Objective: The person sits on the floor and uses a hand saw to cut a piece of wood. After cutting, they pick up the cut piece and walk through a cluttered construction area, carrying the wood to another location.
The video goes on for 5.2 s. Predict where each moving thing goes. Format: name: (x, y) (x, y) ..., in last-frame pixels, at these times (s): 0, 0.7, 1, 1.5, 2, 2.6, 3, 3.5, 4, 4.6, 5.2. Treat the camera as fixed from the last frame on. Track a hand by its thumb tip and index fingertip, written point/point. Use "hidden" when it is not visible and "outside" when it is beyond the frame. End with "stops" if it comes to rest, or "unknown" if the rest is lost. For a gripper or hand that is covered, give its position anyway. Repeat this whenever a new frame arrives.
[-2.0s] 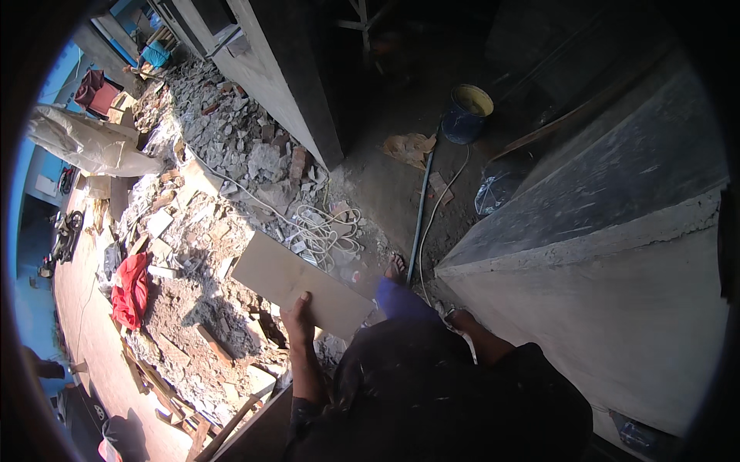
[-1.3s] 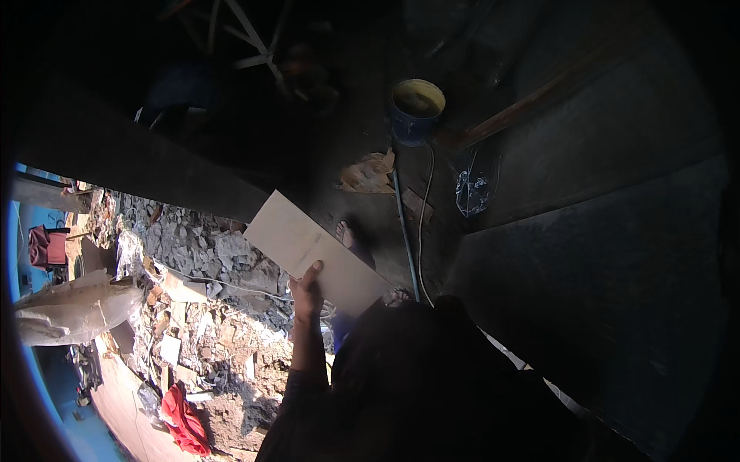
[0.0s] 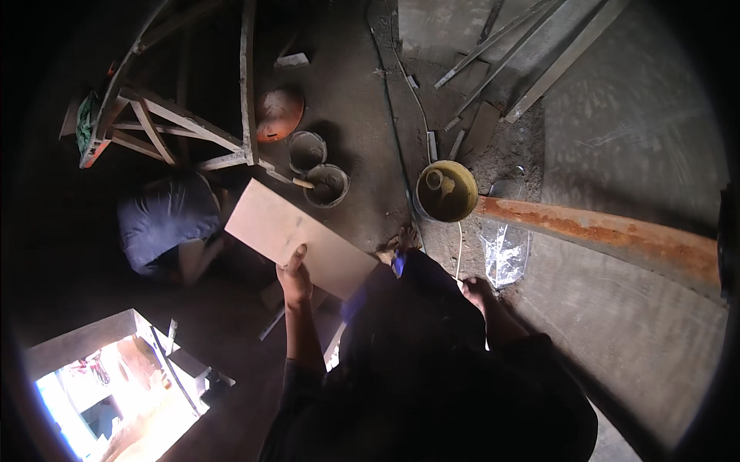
beige rectangular board: (301, 240) (292, 155) (266, 149) (247, 225) (290, 288) (316, 309) (288, 307) (225, 224) (234, 196) (238, 230) (267, 288)
left hand: (301, 248)/(291, 230) (298, 165)/(292, 158) (271, 154)/(269, 149) (250, 222)/(254, 221) (290, 295)/(291, 296) (311, 312)/(313, 314) (286, 312)/(287, 311) (226, 230)/(226, 229) (237, 197)/(241, 196) (244, 225)/(247, 228) (265, 292)/(270, 289)
right hand: (460, 283)/(460, 287) (447, 195)/(447, 198) (416, 138)/(419, 142) (399, 151)/(401, 151) (303, 165)/(308, 165) (160, 249)/(146, 237) (251, 243)/(255, 237) (351, 121)/(355, 120) (299, 136)/(308, 137) (235, 195)/(240, 193) (220, 227)/(226, 224)

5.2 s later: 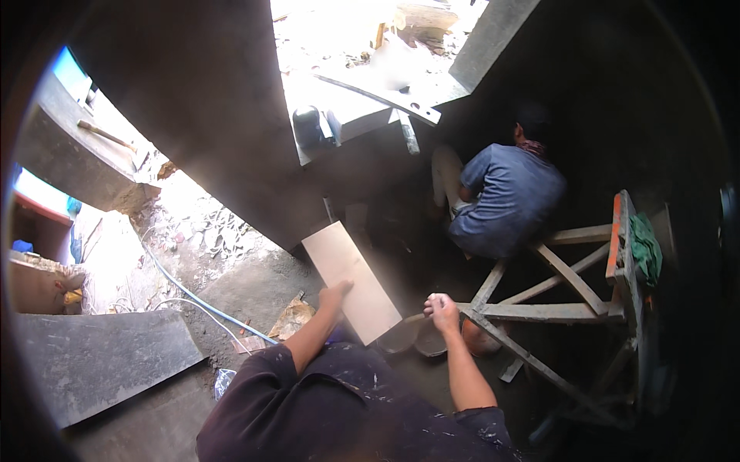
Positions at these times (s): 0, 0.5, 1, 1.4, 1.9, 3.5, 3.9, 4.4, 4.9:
beige rectangular board: (351, 283) (293, 300) (344, 276) (381, 277) (373, 275) (397, 293) (384, 295) (352, 279) (345, 268)
left hand: (349, 282)/(349, 281) (290, 298)/(289, 293) (341, 275)/(341, 271) (383, 280)/(382, 273) (374, 281)/(373, 278) (396, 297)/(394, 289) (387, 294)/(382, 290) (354, 280)/(354, 282) (343, 267)/(342, 267)
right hand: (431, 296)/(429, 298) (467, 208)/(464, 217) (374, 371)/(377, 371) (396, 289)/(394, 279) (392, 283)/(392, 287) (410, 303)/(408, 291) (393, 288)/(394, 281) (387, 305)/(384, 308) (395, 339)/(394, 341)

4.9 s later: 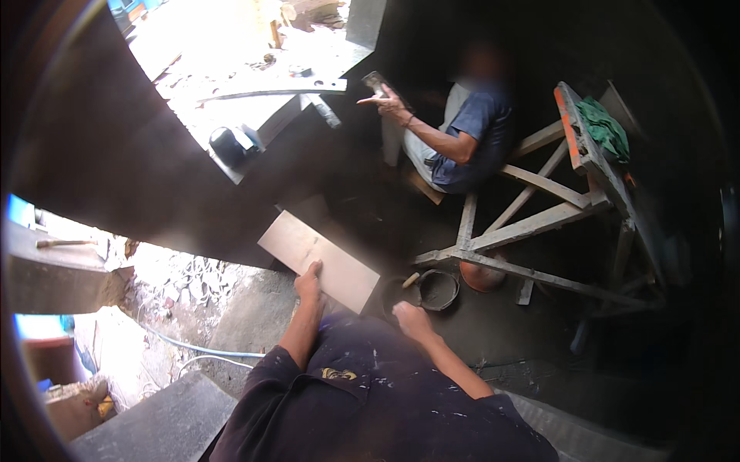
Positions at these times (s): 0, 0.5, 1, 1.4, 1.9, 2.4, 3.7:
beige rectangular board: (319, 261) (322, 265) (340, 261) (329, 269) (326, 269) (333, 263) (346, 260)
left hand: (316, 261)/(316, 262) (323, 265)/(322, 265) (343, 261)/(333, 260) (332, 266)/(325, 266) (326, 268)/(322, 269) (335, 261)/(330, 264) (345, 261)/(342, 259)
right hand: (393, 308)/(394, 310) (392, 313)/(393, 313) (341, 258)/(333, 244) (331, 265)/(325, 252) (398, 252)/(407, 238) (418, 322)/(419, 317) (413, 325)/(413, 321)

